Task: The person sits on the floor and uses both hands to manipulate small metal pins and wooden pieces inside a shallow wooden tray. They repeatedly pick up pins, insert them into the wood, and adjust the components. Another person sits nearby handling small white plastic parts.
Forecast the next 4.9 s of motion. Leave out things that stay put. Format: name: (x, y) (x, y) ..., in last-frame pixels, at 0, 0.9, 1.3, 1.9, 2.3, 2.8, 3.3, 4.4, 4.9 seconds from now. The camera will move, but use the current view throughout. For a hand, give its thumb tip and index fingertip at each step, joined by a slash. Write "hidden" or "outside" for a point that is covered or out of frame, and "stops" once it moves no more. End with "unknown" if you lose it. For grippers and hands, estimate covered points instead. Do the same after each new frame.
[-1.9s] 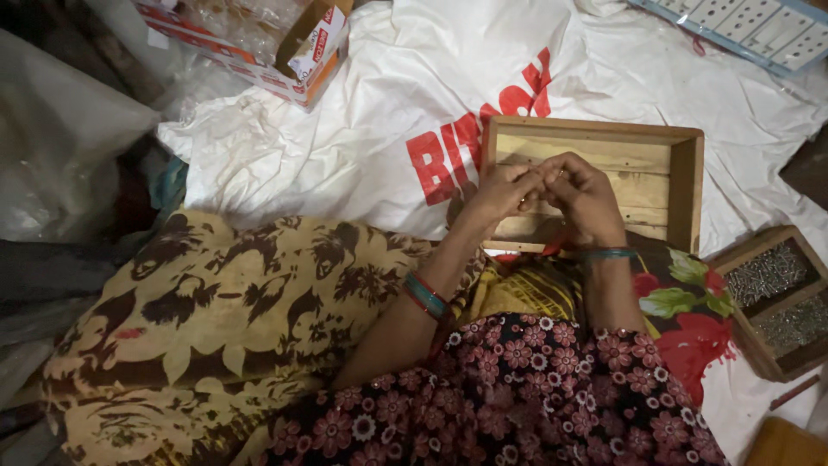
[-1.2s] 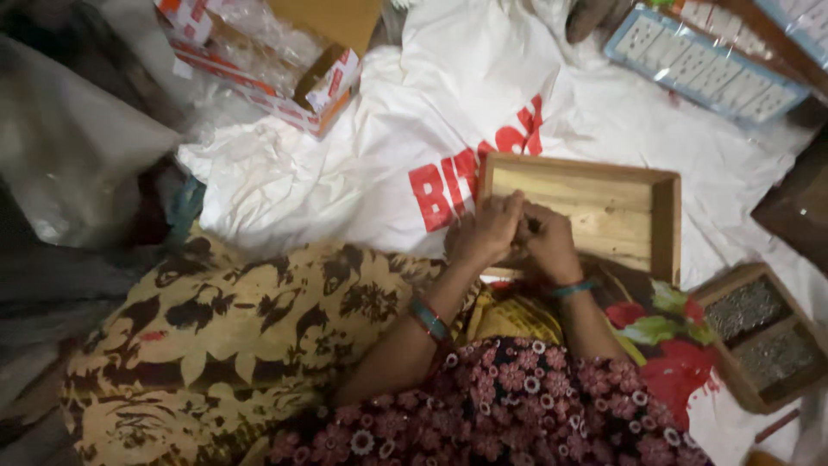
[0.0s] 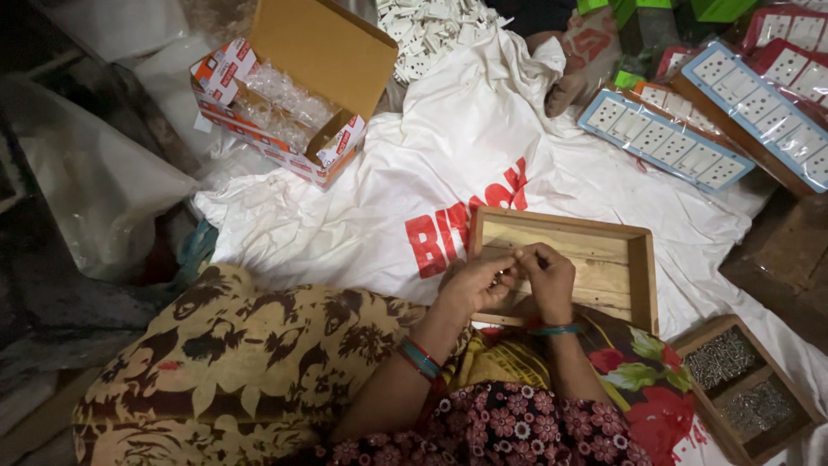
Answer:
small metal pins: (519, 256) (517, 256) (517, 257) (505, 268) (520, 257) (523, 256) (522, 250) (511, 253) (511, 260)
left hand: (511, 257)/(516, 257) (512, 260)/(511, 260) (515, 254)/(515, 260) (498, 239)/(502, 242) (513, 254)/(519, 259) (524, 262)/(527, 256) (515, 250)/(509, 250) (495, 234)/(513, 246) (507, 264)/(504, 244)
right hand: (519, 252)/(518, 258) (531, 266)/(523, 256) (524, 264)/(521, 260) (505, 276)/(503, 273) (527, 255)/(524, 259) (530, 256)/(533, 255) (537, 260)/(534, 252) (529, 258)/(522, 255) (508, 269)/(508, 269)

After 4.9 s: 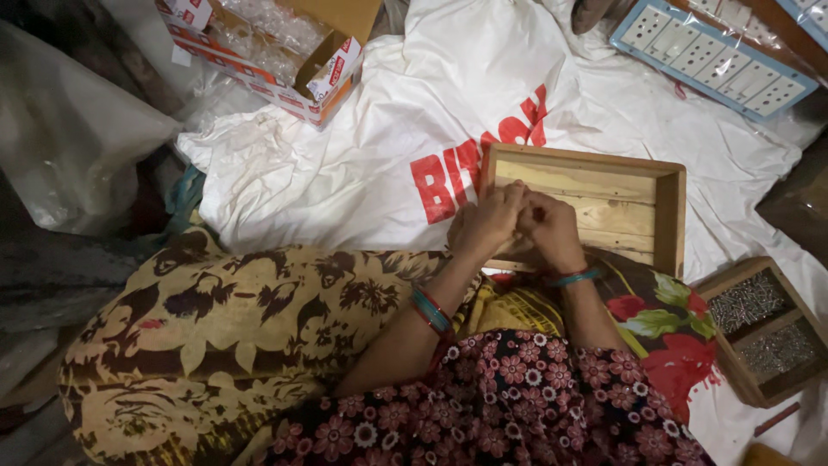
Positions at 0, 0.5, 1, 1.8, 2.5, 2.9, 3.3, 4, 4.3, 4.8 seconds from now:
left hand: (521, 207)/(518, 186) (530, 196)/(535, 206) (522, 192)/(522, 186) (521, 189)/(525, 184) (514, 178)/(522, 183) (520, 222)/(517, 187) (534, 202)/(536, 209) (525, 195)/(521, 193) stops
right hand: (521, 213)/(522, 213) (540, 201)/(533, 200) (545, 203)/(543, 193) (538, 200)/(533, 196) (547, 199)/(543, 194) (523, 224)/(516, 218) (535, 215)/(537, 206) (541, 209)/(535, 201) stops

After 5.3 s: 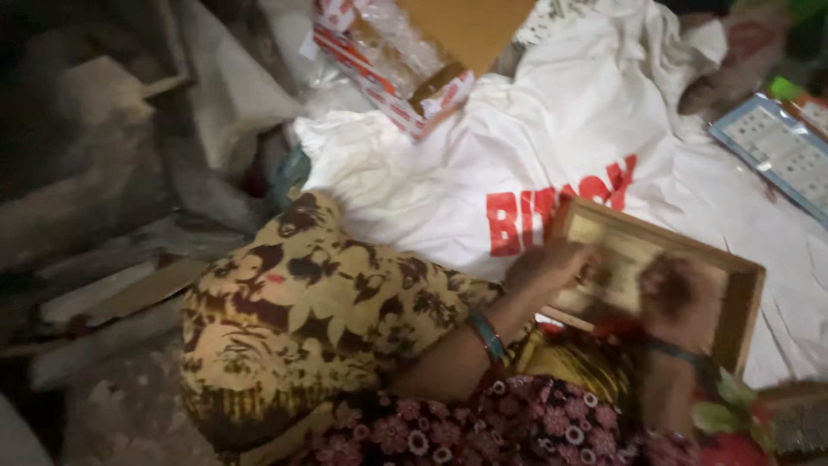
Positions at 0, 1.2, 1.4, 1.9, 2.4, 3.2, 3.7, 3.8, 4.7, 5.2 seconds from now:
small metal pins: (593, 263) (558, 274) (555, 272) (568, 271) (590, 272) (598, 267) (587, 270) (586, 269) (581, 267) (592, 267)
left hand: (590, 248)/(581, 263) (568, 269)/(566, 274) (564, 269)/(563, 270) (568, 262)/(562, 274) (601, 265)/(582, 263) (598, 260)/(586, 257) (589, 254)/(579, 262) (579, 258)/(563, 268) (578, 246)/(565, 259) (591, 250)/(578, 272)
right hand: (690, 268)/(679, 270) outside outside (604, 277)/(608, 268) (594, 283)/(593, 271) (610, 275)/(603, 269) (593, 274)/(592, 269) (594, 273)/(592, 268) (596, 277)/(595, 269) (605, 273)/(603, 270)

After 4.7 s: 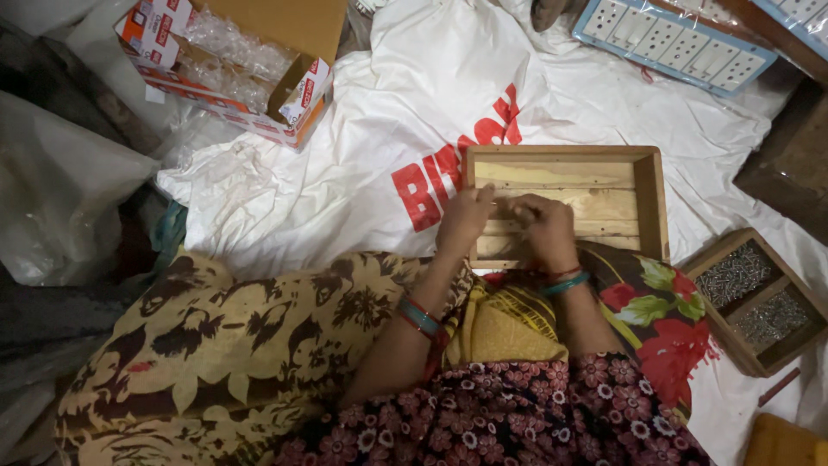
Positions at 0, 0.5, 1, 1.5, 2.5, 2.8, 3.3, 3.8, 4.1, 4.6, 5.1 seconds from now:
left hand: (491, 186)/(488, 203) (502, 186)/(501, 210) (501, 204)/(500, 191) (502, 199)/(500, 220) (502, 203)/(499, 202) (502, 201)/(498, 198) (501, 193)/(497, 191) (497, 214)/(496, 180) (498, 200)/(494, 213) (493, 205)/(501, 217) (506, 204)/(510, 212)
right hand: (517, 210)/(514, 202) (521, 203)/(519, 201) (502, 227)/(501, 221) (510, 213)/(509, 210) (518, 210)/(514, 199) (513, 208)/(512, 199) (506, 207)/(505, 206) (500, 217)/(496, 217) (503, 230)/(498, 219) (499, 243)/(492, 218) (519, 211)/(520, 213)

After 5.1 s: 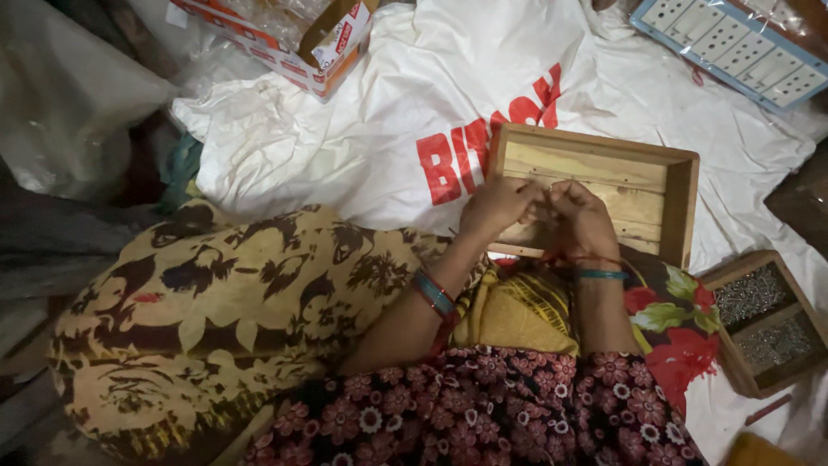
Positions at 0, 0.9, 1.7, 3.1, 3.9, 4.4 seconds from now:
small metal pins: (545, 192) (544, 188) (536, 184) (538, 195) (548, 187) (529, 199)
left hand: (541, 184)/(542, 195) (536, 185)/(528, 182) (536, 187)/(538, 177) (546, 194)/(528, 201) (531, 190)/(542, 190) (514, 197)/(515, 161)
right hand: (553, 195)/(554, 198) (545, 195)/(548, 190) (546, 193)/(541, 190) (544, 205)/(540, 198) (568, 188)/(566, 185) (528, 205)/(523, 198)

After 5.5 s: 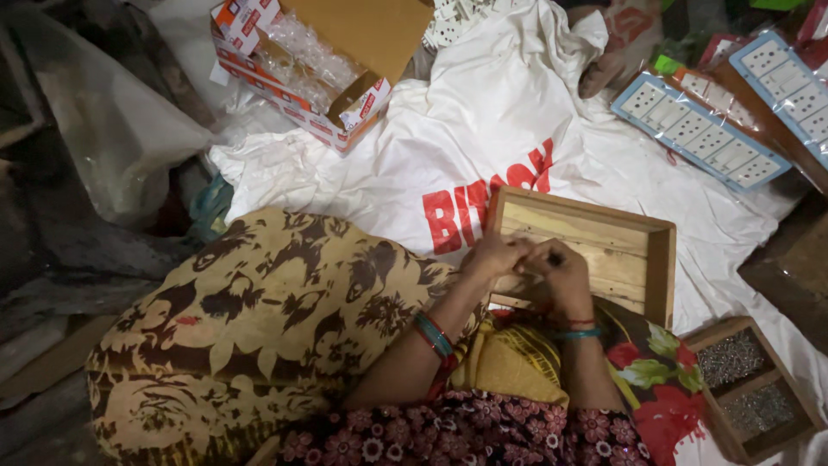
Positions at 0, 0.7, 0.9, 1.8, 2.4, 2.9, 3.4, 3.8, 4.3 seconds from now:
small metal pins: (530, 254) (536, 246) (537, 244) (552, 246) (543, 250) (548, 252) (545, 255) (544, 248) (539, 255)
left hand: (534, 242)/(509, 196) (536, 239)/(535, 240) (531, 238)/(528, 234) (515, 217)/(540, 227) (533, 234)/(539, 235) (543, 254)/(537, 245) (540, 256)/(537, 251) (540, 244)/(536, 242) (536, 248)/(531, 247)
right hand: (531, 258)/(534, 257) (539, 251)/(537, 251) (537, 259)/(537, 248) (571, 243)/(570, 238) (535, 258)/(536, 257) (548, 247)/(543, 253) (547, 252)/(540, 255) (547, 257)/(547, 248) (537, 265)/(533, 257)

